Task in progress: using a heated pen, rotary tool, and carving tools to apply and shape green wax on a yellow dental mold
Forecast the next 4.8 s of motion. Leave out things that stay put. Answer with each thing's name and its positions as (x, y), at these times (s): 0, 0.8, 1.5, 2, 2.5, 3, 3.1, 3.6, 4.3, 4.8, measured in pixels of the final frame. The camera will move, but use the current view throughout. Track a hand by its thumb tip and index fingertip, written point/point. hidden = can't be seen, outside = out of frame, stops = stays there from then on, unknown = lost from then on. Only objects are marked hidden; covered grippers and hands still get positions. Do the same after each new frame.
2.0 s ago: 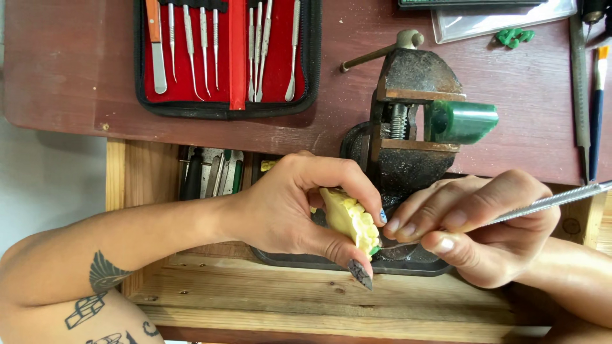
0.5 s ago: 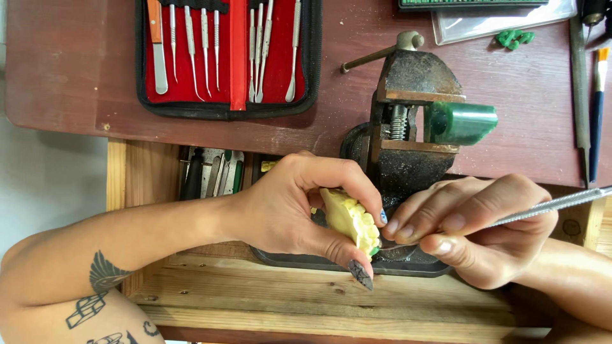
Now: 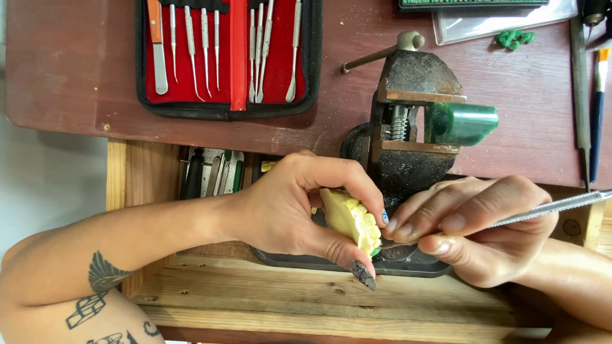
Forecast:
yellow dental mold: (351, 221) (353, 220) (352, 221) (353, 220) (353, 224) (310, 222) (315, 242) (342, 243) (341, 263) (341, 266)
steel double-ended carving tool: (521, 216) (522, 216) (524, 218) (525, 218) (540, 242) (553, 208) (560, 216) (553, 273) (452, 279) (451, 277)
small green wax tooth cap: (376, 251) (378, 252) (377, 252) (378, 253) (381, 255) (350, 253) (358, 261) (378, 248) hidden hidden
left hand: (361, 270)/(380, 219) (362, 270)/(381, 219) (362, 269)/(380, 219) (364, 270)/(381, 219) (371, 278)/(380, 226) (356, 260)/(351, 222) (370, 261)/(335, 288) (338, 300)/(345, 268) (361, 299)/(355, 291) (365, 302)/(356, 294)
right hand: (432, 244)/(439, 235) (435, 242)/(437, 241) (435, 246)/(425, 249) (434, 247)/(455, 230) (443, 247)/(459, 248) (472, 229)/(504, 209) (476, 233)/(523, 214) (457, 273)/(450, 281) (448, 300)/(433, 282) (439, 298)/(452, 291)

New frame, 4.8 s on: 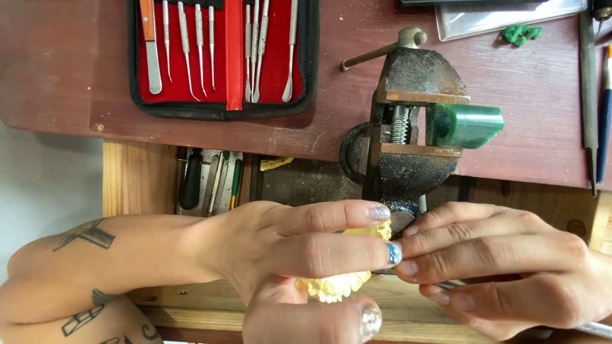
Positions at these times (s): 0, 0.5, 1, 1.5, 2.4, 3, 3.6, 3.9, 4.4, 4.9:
yellow dental mold: (339, 275) (339, 271) (341, 269) (342, 259) (342, 249) (341, 250) (344, 244) (349, 238) (350, 247) (360, 270)
steel double-ended carving tool: (453, 285) (451, 284) (448, 286) (443, 290) (443, 290) (439, 293) (436, 292) (449, 285) (537, 305) (486, 288)
small green wax tooth cap: hidden hidden hidden (376, 255) (374, 252) (372, 252) (372, 250) (375, 249) (375, 258) (399, 288)
left hand: (364, 312)/(354, 306) (355, 313)/(350, 298) (345, 318)/(350, 298) (342, 342)/(351, 284) (356, 343)/(353, 274) outside/(350, 274) outside/(351, 270) (369, 338)/(349, 266) (361, 342)/(344, 275) (368, 329)/(382, 247)
right hand: (440, 306)/(455, 300) (446, 311)/(448, 303) (439, 304)/(428, 290) (444, 309)/(412, 271) (440, 306)/(414, 276) (435, 310)/(415, 274) (439, 312)/(422, 290) (450, 300)/(411, 269) (491, 286)/(476, 280) (402, 283)/(438, 288)

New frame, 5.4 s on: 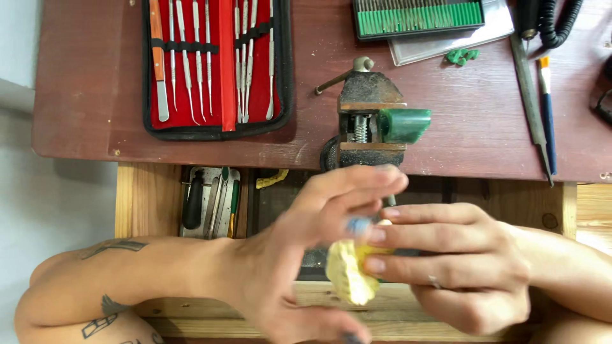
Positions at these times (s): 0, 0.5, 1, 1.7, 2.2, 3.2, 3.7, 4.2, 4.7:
yellow dental mold: (354, 266) (350, 244) (340, 228) (335, 229) (336, 229) (365, 265) (372, 268) (362, 251) (370, 236)
steel double-ended carving tool: (435, 283) (513, 242) (482, 223) (475, 208) (474, 227) (471, 217) (479, 222) (509, 220) (523, 183)
small green wax tooth cap: (363, 240) (373, 233) (364, 215) (361, 217) (362, 216) (394, 238) (394, 239) (417, 247) (468, 235)
left hand: (358, 340)/(378, 225) (349, 300)/(343, 245) (334, 270)/(326, 222) (334, 270)/(318, 223) (331, 264)/(322, 229) (356, 267)/(355, 277) (366, 259)/(357, 278) (345, 263)/(348, 278) (345, 261)/(354, 240)
right hand: (441, 300)/(434, 299) (544, 258)/(455, 247) (439, 242)/(451, 223) (441, 231)/(451, 215) (434, 236)/(452, 227) (397, 253)/(472, 248) (401, 254)/(473, 258) (419, 259)/(424, 238) (490, 233)/(525, 214)

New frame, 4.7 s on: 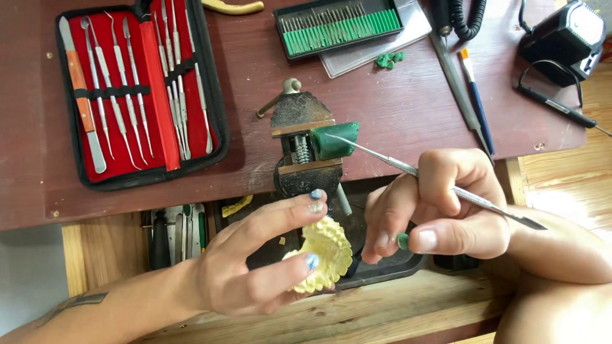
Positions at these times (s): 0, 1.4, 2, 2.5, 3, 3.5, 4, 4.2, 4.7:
yellow dental mold: (323, 254) (322, 245) (324, 231) stops
steel double-ended carving tool: (440, 183) (439, 233) (442, 276) (425, 273) (468, 266) (484, 320) (422, 279) (427, 278) outside
small green wax tooth cap: (403, 241) (384, 288) (378, 315) (372, 339) outside outside (355, 337) (357, 337) hidden
left hand: (301, 286)/(306, 263) (317, 320)/(333, 318) (361, 343)/(369, 321) outside/(356, 329) outside/(365, 333) outside/(347, 335) outside/(347, 325) outside/(345, 326) outside
right hand: (418, 237)/(449, 211) (388, 300)/(450, 264) (397, 341)/(452, 294) (387, 332)/(442, 295) (386, 330)/(456, 308) outside (366, 335)/(431, 308) (372, 332)/(438, 307) outside/(530, 320)

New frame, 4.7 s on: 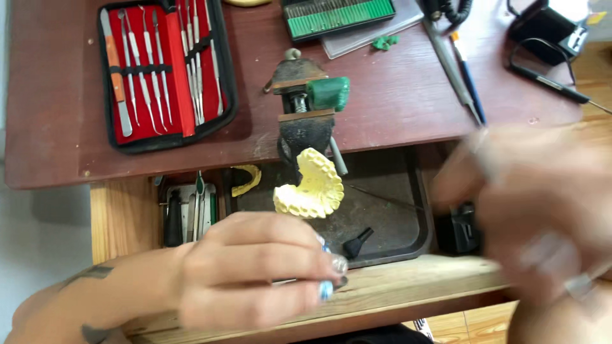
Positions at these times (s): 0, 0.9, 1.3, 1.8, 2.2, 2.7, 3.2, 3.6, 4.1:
yellow dental mold: (313, 187) (313, 187) (313, 187) (313, 187) (348, 167) (374, 84) stops
steel double-ended carving tool: (521, 215) (414, 59) (404, 79) stops
small green wax tooth cap: hidden hidden hidden hidden hidden hidden (312, 214) (310, 203) (309, 195)
left hand: (307, 300)/(316, 293) (315, 270)/(318, 283) (314, 282)/(316, 284) (301, 268)/(308, 256) (309, 262)/(300, 259) (309, 271)/(304, 270) (316, 219)/(289, 178) (312, 204)/(301, 183) (313, 199)/(299, 178)
right hand: (519, 249)/(497, 239) (414, 96)/(415, 95) (459, 69)/(432, 46) (386, 171)/(402, 146) (363, 208)/(357, 184) (374, 108)/(373, 89) (385, 210)/(383, 193) (388, 199)/(385, 193) (424, 215)/(402, 188)

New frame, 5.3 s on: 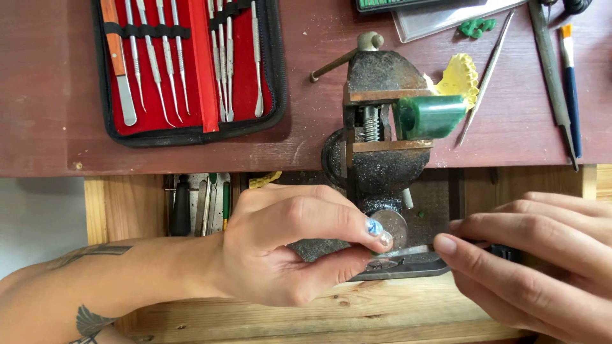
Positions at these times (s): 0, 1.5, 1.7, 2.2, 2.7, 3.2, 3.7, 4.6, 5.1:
left hand: (379, 247)/(370, 231) (378, 249)/(365, 226) (381, 250)/(367, 226) (381, 247)/(370, 229) (378, 251)/(369, 228) (378, 252)/(371, 232) (376, 256)/(363, 213) (379, 257)/(364, 214) (380, 256)/(366, 208)
right hand: (446, 260)/(439, 237) (467, 251)/(455, 234) (455, 252)/(443, 232) (455, 259)/(438, 230) (448, 250)/(437, 229) (454, 254)/(441, 229) (463, 248)/(452, 226) (451, 247)/(439, 227) (450, 252)/(439, 228)

